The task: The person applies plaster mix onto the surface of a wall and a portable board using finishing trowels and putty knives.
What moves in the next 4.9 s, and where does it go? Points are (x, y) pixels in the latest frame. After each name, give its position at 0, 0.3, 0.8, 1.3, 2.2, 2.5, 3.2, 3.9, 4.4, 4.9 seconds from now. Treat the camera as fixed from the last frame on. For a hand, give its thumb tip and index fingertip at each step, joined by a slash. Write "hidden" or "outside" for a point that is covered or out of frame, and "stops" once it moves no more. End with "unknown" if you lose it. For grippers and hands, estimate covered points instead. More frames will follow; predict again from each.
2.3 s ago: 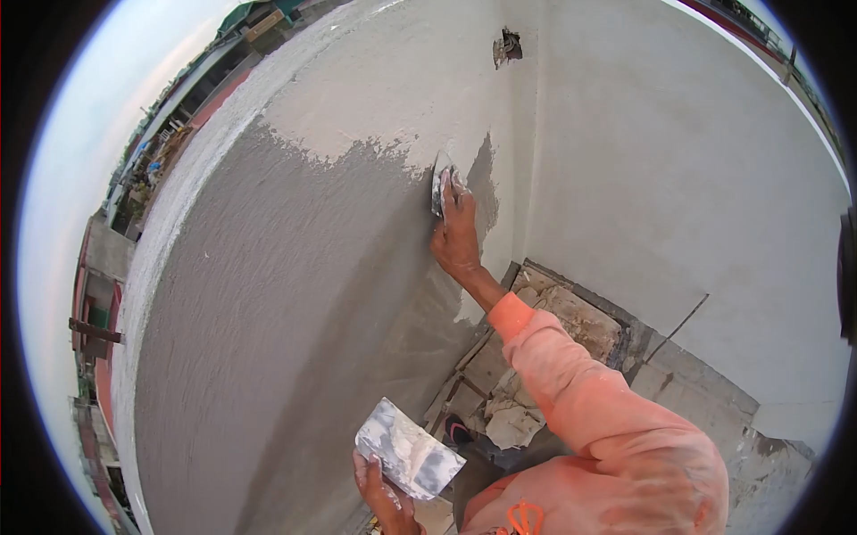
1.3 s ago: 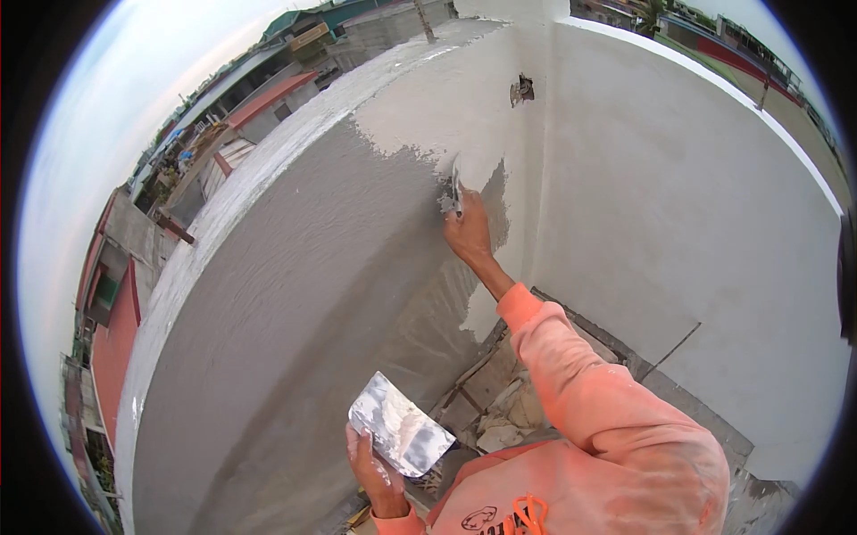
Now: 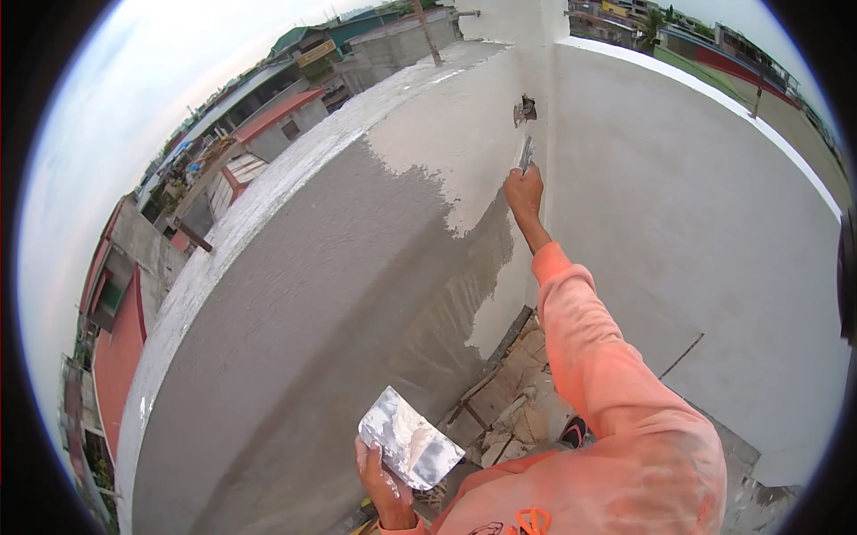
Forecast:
steel putty blade with a rounded corner: (410, 439) (409, 442) (409, 417) (435, 375) (420, 339) (453, 327) (462, 342) (447, 317) (458, 308) (476, 317)
rectangular steel putty blade: (526, 155) (499, 152) (439, 233) (483, 377) (551, 373) (529, 376) (526, 369) (539, 394) (554, 385) (554, 368)
left hand: (377, 442)/(377, 427) (378, 447)/(375, 430) (371, 422)/(371, 398) (401, 365)/(413, 352) (380, 351)/(380, 337) (424, 358)/(412, 346) (438, 381)/(427, 356) (413, 341)/(407, 312) (434, 343)/(427, 330) (470, 361)/(460, 333)
right hand: (513, 173)/(516, 163) (492, 171)/(497, 155) (447, 269)/(446, 235) (486, 386)/(465, 364) (569, 375)/(558, 361) (542, 386)/(537, 376) (541, 366)/(535, 354) (554, 391)/(547, 374) (568, 384)/(563, 367) (570, 370)/(567, 352)

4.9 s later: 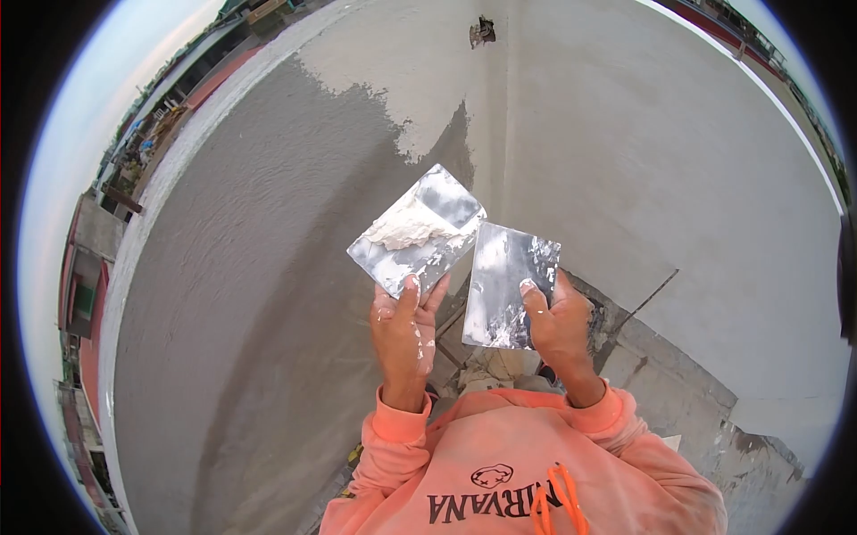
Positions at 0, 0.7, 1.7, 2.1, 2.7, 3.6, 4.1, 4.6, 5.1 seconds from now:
steel putty blade with a rounded corner: (418, 233) (422, 235) (415, 238) (420, 250) (437, 268) (417, 272) (408, 282) (406, 304) (238, 107)
rectangular steel putty blade: (510, 286) (500, 280) (502, 272) (493, 269) (479, 267) (461, 287) (453, 291) (465, 276) (503, 225)
left hand: (414, 281)/(403, 252) (420, 291)/(413, 267) (416, 285)/(410, 262) (412, 286)/(412, 267) (434, 296)/(430, 265) (417, 319)/(424, 281) (417, 323)/(415, 289) (398, 331)/(402, 301) (211, 119)/(203, 132)
right hand: (528, 287)/(523, 268) (518, 282)/(515, 262) (517, 265)/(512, 248) (506, 257)/(497, 240) (493, 263)/(484, 245) (477, 281)/(459, 267) (476, 278)/(456, 264) (490, 267)/(475, 257) (513, 225)/(506, 218)

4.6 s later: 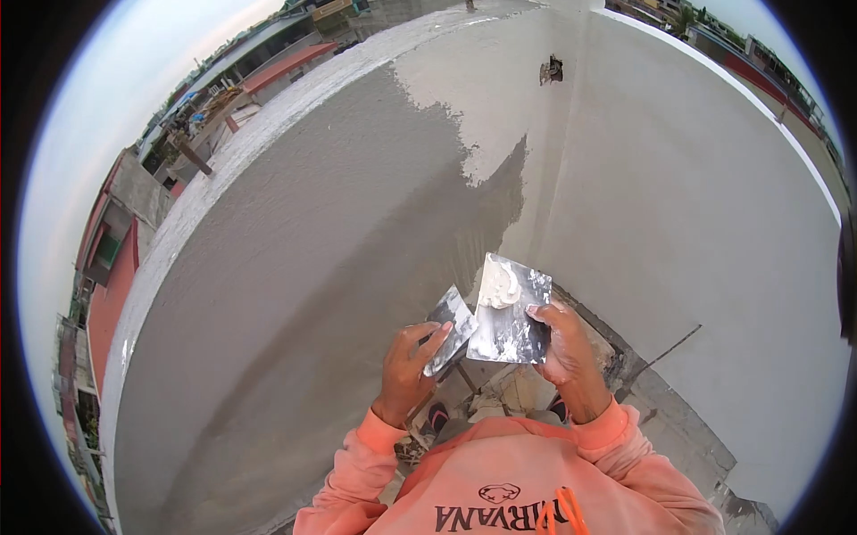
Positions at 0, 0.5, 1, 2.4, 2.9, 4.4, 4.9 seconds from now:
steel putty blade with a rounded corner: (450, 328) (322, 109) (306, 99) (341, 98) (332, 95) (614, 328) (563, 263)
rectangular steel putty blade: (510, 310) (546, 263) (523, 270) (488, 179) (522, 175) (651, 362) (606, 354)
left hand: (436, 351)/(448, 325) (295, 116)/(282, 126) (286, 86)/(260, 89) (315, 84)/(296, 89) (311, 85)/(294, 89) (612, 313)/(613, 306) (548, 277)/(536, 269)
right hand: (535, 306)/(522, 294) (556, 265)/(550, 257) (525, 268)/(524, 265) (499, 153)/(496, 162) (541, 175)/(535, 166) (639, 386)/(642, 360) (611, 368)/(607, 370)

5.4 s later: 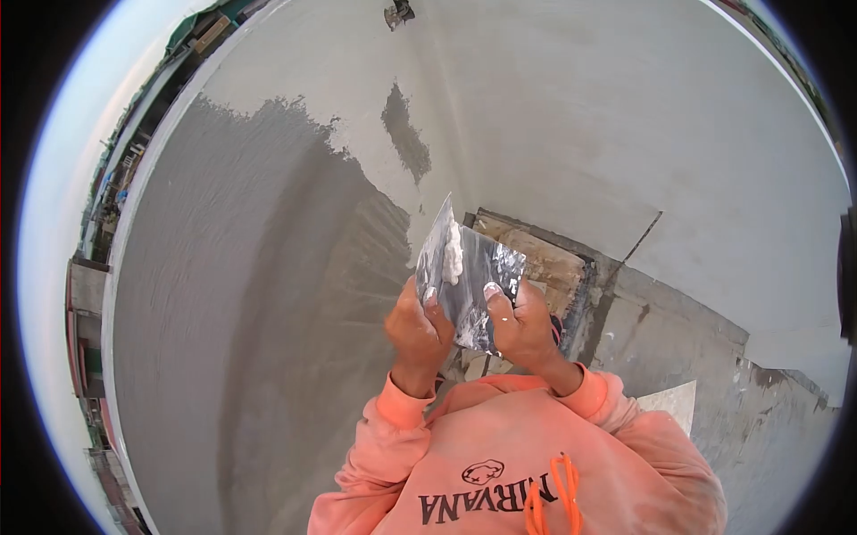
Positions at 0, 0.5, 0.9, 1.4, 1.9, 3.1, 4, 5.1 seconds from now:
steel putty blade with a rounded corner: (435, 254) (420, 295) (257, 236) (273, 230) (275, 238) (272, 225) (270, 224) (333, 267)
rectangular steel putty blade: (479, 288) (465, 228) (461, 204) (442, 212) (430, 219) (383, 116) (401, 192) (356, 173)
left hand: (432, 294)/(414, 273) (411, 307)/(407, 289) (231, 246)/(226, 249) (241, 235)/(235, 250) (248, 238)/(235, 255) (246, 233)/(240, 247) (246, 233)/(241, 248) (306, 271)/(319, 266)
right hand: (491, 291)/(484, 289) (486, 214)/(476, 208) (468, 199)/(463, 193) (445, 210)/(444, 210) (426, 218)/(426, 218) (386, 95)/(388, 102) (400, 179)/(399, 183) (387, 216)/(356, 179)

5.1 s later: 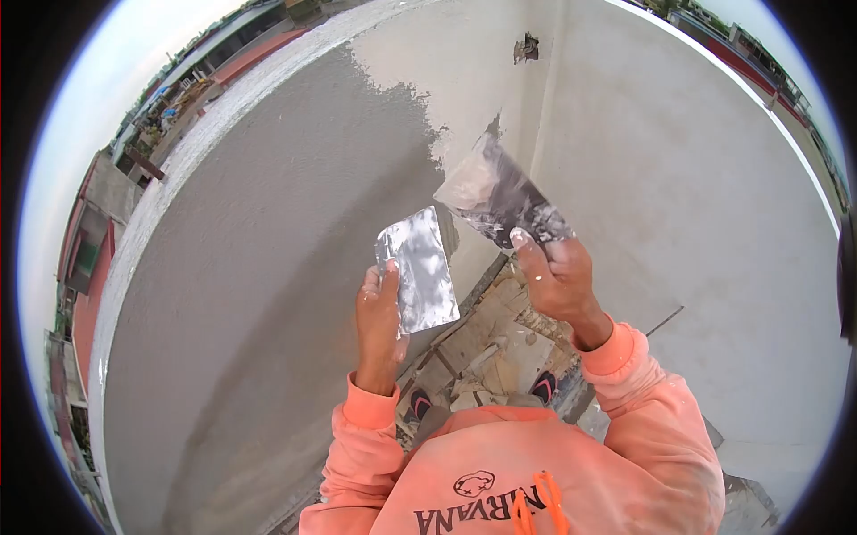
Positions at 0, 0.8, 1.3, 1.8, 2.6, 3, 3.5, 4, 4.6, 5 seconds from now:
steel putty blade with a rounded corner: (418, 270) (442, 247) (524, 279) (471, 296) (357, 247) (360, 244) (358, 244) (360, 240) (350, 264) (351, 267)
rectangular steel putty blade: (499, 198) (568, 305) (534, 310) (531, 252) (491, 210) (486, 188) (505, 153) (512, 271) outside outside
left hand: (390, 265)/(402, 265) (422, 259)/(416, 251) (508, 310)/(509, 281) (455, 311)/(457, 290) (331, 250)/(326, 256) (325, 257)/(331, 246) (326, 253)/(327, 250) (335, 248)/(331, 243) (314, 257)/(316, 250) (315, 254)/(316, 246)
right hand: (512, 248)/(500, 204) (574, 319)/(568, 309) (543, 308)/(537, 294) (555, 244)/(547, 237) (496, 201)/(493, 202) (494, 174)/(490, 178) (520, 146)/(515, 145) (528, 271)/(526, 268) outside outside

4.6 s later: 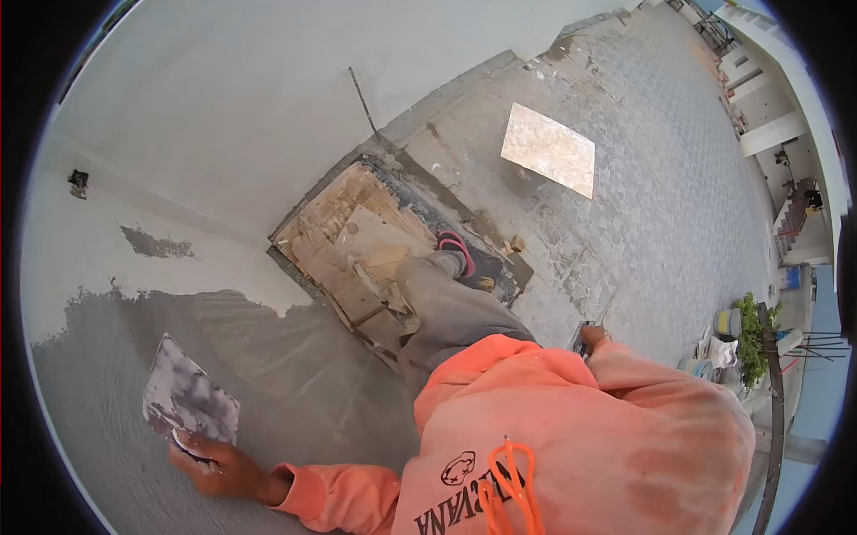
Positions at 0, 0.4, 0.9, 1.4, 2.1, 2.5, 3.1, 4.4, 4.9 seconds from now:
steel putty blade with a rounded corner: (190, 396) (194, 396) (355, 261) (486, 96) (436, 211) (460, 78) (557, 32) (507, 125) (551, 85)
rectangular steel putty blade: (583, 341) (572, 311) (573, 275) (585, 182) (618, 179) (615, 149) (615, 71) (586, 172) (611, 176)
beige tile mixing board: (549, 150) (549, 150) (549, 150) (549, 150) (549, 150) (549, 150) (549, 150) (555, 153) (590, 141)
left hand: (179, 432)/(181, 431) (176, 430)/(179, 431) (334, 277)/(335, 296) (473, 88)/(473, 105) (428, 209)/(424, 222) (453, 66)/(448, 74) (549, 22)/(549, 26) (510, 113)/(501, 120) (559, 76)/(547, 78)
right hand: (577, 328)/(578, 329) (576, 308)/(574, 310) (578, 267)/(579, 268) (590, 178)/(587, 181) (623, 178)/(618, 179) (623, 153)/(621, 153) (622, 73)/(623, 76) (593, 169)/(589, 174) (620, 180)/(613, 186)

